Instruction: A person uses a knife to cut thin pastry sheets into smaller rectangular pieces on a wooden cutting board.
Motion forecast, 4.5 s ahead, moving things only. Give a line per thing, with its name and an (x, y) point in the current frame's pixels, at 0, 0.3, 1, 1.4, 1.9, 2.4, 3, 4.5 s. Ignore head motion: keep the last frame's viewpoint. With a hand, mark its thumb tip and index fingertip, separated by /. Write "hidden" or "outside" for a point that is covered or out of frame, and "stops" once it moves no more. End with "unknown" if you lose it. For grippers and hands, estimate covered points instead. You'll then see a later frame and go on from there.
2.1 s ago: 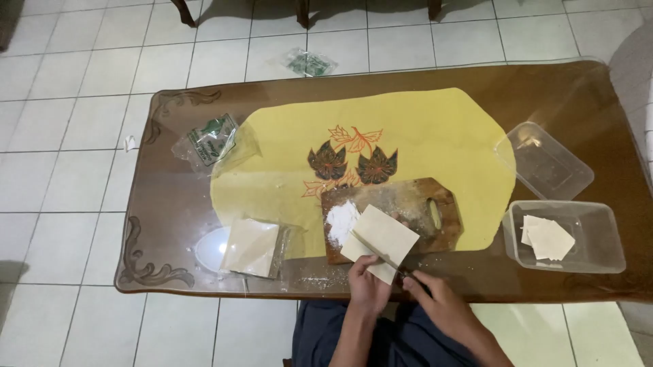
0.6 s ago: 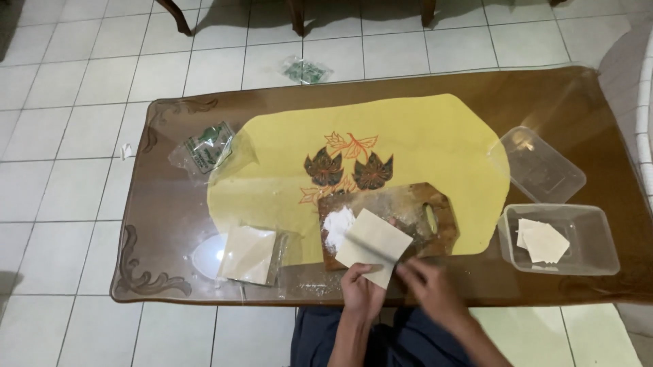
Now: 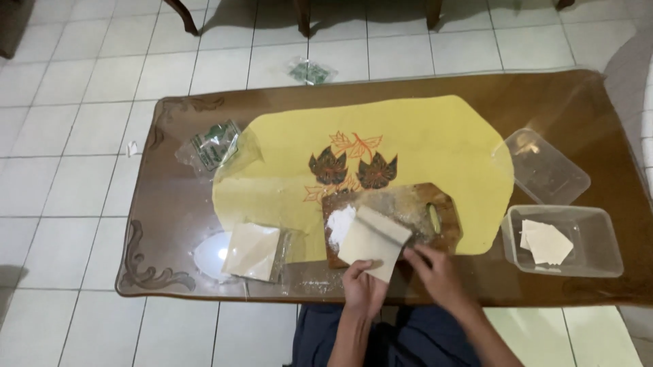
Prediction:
black-handled knife: (398, 242) (398, 240) (378, 259) (408, 232) (402, 235) (392, 249) (422, 202) (395, 262)
left hand: (374, 260)/(374, 232) (374, 260)/(378, 235) (376, 262)/(374, 236) (373, 261)/(373, 233) (370, 261)/(370, 233) (371, 260)/(367, 231) (393, 265)/(391, 240) (376, 265)/(374, 235)
right hand: (407, 252)/(408, 243) (408, 249)/(407, 244) (393, 270)/(393, 276) (415, 242)/(414, 259) (411, 246)/(405, 250) (403, 259)/(398, 260) (406, 240)/(406, 234) (407, 273)/(409, 265)

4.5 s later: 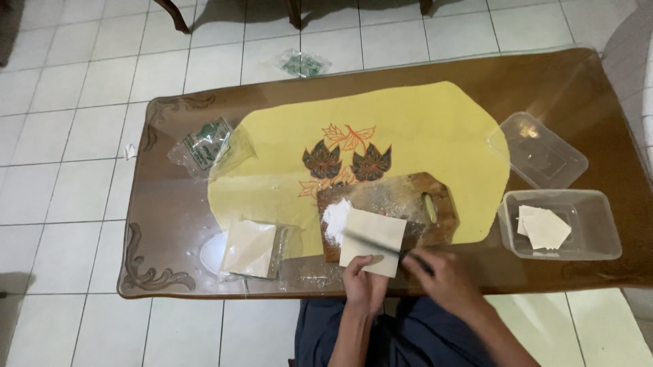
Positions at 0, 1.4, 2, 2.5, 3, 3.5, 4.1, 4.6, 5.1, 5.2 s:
black-handled knife: (393, 253) (373, 254) (395, 238) (393, 240) (386, 238) (419, 215) (427, 210) (386, 246) (375, 252) (391, 233)
left hand: (373, 256)/(371, 226) (366, 255)/(360, 220) (368, 254)/(364, 219) (368, 257)/(367, 221) (367, 255)/(365, 224) (377, 252)/(377, 233) (380, 252)/(382, 237) (368, 253)/(369, 237) (363, 253)/(355, 230) (365, 252)/(364, 233)
right hand: (405, 263)/(407, 255) (388, 264)/(390, 264) (404, 249)/(407, 245) (401, 252)/(400, 252) (398, 250)/(396, 251) (397, 251)/(402, 246) (436, 235)/(424, 235) (398, 255)/(399, 257) (388, 261)/(389, 266) (404, 241)/(401, 250)

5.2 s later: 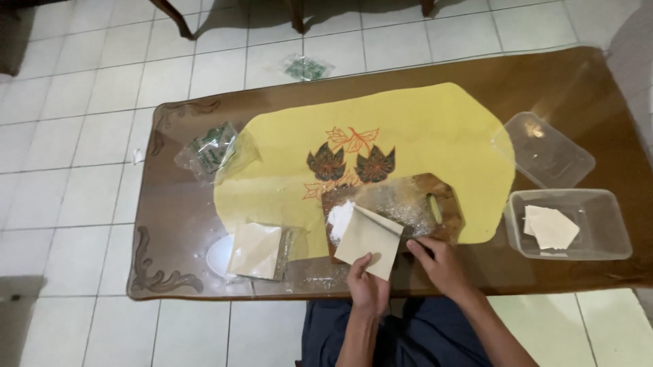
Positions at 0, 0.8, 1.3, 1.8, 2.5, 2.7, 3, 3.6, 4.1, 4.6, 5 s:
square pastry sheet: (368, 242) (372, 243) (371, 242) (371, 242) (371, 241) (376, 241) (398, 246) (373, 243) stops
black-handled knife: (397, 234) (402, 229) (393, 247) (388, 255) (403, 231) (403, 221) (439, 184) (389, 260) (391, 257) (397, 241) (386, 251)
left hand: (371, 253)/(370, 234) (370, 252)/(371, 233) (367, 250)/(368, 226) (369, 251)/(367, 231) (369, 249)/(371, 235) (367, 247)/(382, 235) (351, 247)/(383, 225) (385, 267)/(382, 238) (381, 260)/(375, 229) (380, 258)/(376, 233) (381, 259)/(378, 235)
right hand: (410, 243)/(407, 252) (412, 239)/(406, 247) (403, 255)/(403, 250) (397, 261)/(400, 273) (412, 241)/(410, 236) (402, 243)/(409, 227) (414, 222)/(420, 208) (402, 269)/(397, 271) (399, 264)/(396, 267) (403, 247)/(401, 245) (398, 259)/(397, 266)

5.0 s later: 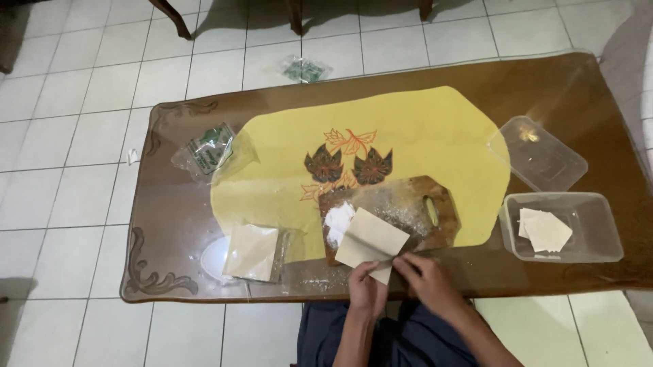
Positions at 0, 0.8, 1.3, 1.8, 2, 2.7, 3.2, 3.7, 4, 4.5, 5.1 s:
black-handled knife: (384, 254) (383, 258) (388, 257) (399, 234) (397, 239) (374, 261) (384, 255) (386, 239) (390, 246) (390, 236) (389, 246)
left hand: (378, 261)/(375, 237) (376, 261)/(369, 238) (373, 258)/(370, 239) stops
right hand: (395, 261)/(394, 268) (393, 265)/(393, 271) (394, 264)/(392, 267) (406, 245)/(403, 250) (408, 247)/(404, 245) (385, 267)/(383, 274) (392, 265)/(394, 267) (401, 253)/(402, 252) (398, 256)/(400, 261) (404, 248)/(405, 256) (397, 258)/(399, 262)

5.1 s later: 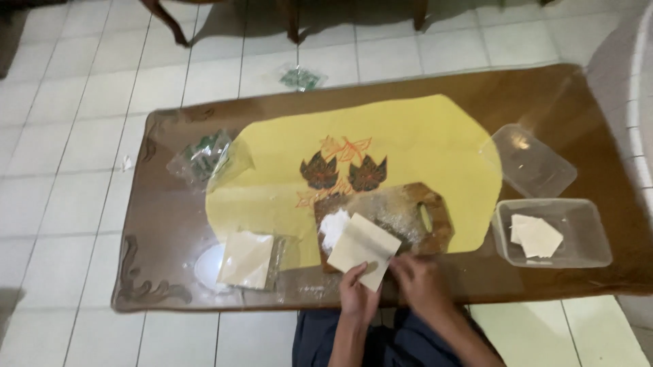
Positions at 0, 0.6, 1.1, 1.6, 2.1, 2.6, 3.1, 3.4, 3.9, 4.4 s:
square pastry sheet: (364, 251) (365, 252) (363, 251) (363, 250) (367, 251) (382, 250) (379, 263) (376, 267) (376, 257) (373, 258)
black-handled knife: (384, 253) (380, 258) (393, 243) (402, 238) (402, 226) (418, 208) (385, 277) (405, 280) (382, 269) (390, 264)
left hand: (365, 264)/(364, 242) (367, 263)/(362, 240) (364, 263)/(361, 243) (364, 261)/(363, 243) (367, 264)/(364, 244) (368, 259)/(380, 244) (344, 262)/(364, 230) (360, 259)/(377, 227) (371, 268)/(367, 248) (365, 266)/(362, 243)
right hand: (392, 265)/(394, 268) (389, 267)/(391, 265) (401, 252)/(398, 254) (407, 250)/(410, 244) (412, 249)/(407, 256) (409, 241)/(413, 242) (385, 293)/(385, 280) (412, 282)/(406, 289) (398, 283)/(397, 284) (397, 272)/(400, 271)

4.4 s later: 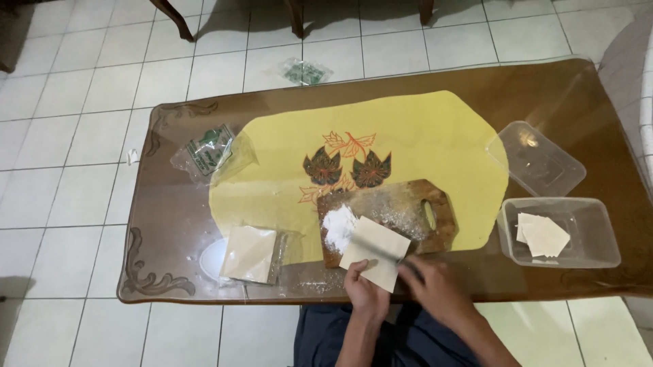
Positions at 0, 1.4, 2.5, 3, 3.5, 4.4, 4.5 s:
black-handled knife: (393, 259) (396, 248) (399, 242) (397, 234) (401, 240) (388, 258) (392, 256)
left hand: (367, 261)/(364, 238) (366, 257)/(367, 234) (364, 257)/(367, 226) (365, 255)/(367, 229) (363, 255)/(366, 225) (373, 255)/(376, 223) (373, 256)/(380, 226)
right hand: (399, 268)/(402, 267) (403, 260)/(405, 258) (406, 255)/(411, 248) (409, 248)/(413, 246) (406, 250)/(410, 242) (402, 273)/(400, 268) (406, 268)/(405, 264)

